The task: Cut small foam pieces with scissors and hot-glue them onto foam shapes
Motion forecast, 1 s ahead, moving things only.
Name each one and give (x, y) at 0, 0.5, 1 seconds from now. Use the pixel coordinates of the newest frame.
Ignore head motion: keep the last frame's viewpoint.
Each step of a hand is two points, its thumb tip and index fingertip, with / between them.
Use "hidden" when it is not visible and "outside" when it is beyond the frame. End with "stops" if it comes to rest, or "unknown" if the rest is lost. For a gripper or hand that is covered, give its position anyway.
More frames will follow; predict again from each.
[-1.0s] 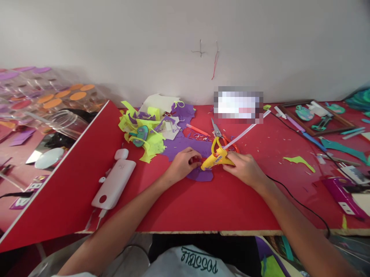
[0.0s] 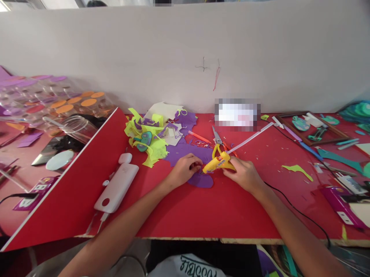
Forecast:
left hand: (198, 167)/(202, 166) (196, 167)/(198, 168) (195, 177)/(200, 164)

